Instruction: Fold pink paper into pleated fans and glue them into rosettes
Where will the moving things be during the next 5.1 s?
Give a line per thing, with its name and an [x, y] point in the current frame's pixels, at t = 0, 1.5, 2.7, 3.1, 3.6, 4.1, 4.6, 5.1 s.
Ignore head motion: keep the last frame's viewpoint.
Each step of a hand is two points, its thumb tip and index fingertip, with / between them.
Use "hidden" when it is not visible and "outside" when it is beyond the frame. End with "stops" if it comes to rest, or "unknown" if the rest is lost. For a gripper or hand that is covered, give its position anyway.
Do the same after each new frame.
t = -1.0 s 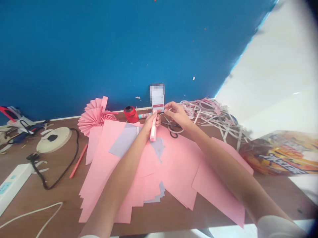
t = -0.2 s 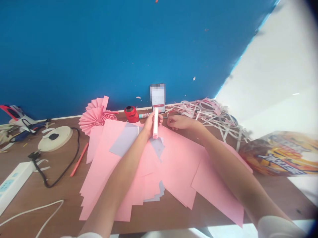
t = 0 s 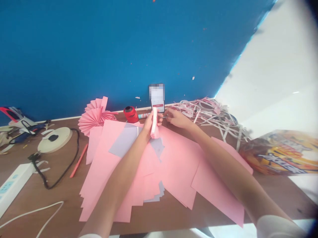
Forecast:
folded pink pleated paper strip: [155, 123] [158, 133] stops
left hand: [155, 110]/[160, 111] [161, 114]/[163, 122] [162, 116]/[164, 121] [163, 115]/[164, 120] [160, 114]/[163, 118] [159, 114]/[161, 120] [163, 121]/[164, 121] [162, 114]/[165, 116]
right hand: [169, 118]/[165, 116] [166, 118]/[160, 113] [165, 119]/[160, 111] [165, 119]/[161, 112] [167, 117]/[163, 114] [165, 119]/[159, 116] [166, 119]/[159, 118] [173, 117]/[166, 111]

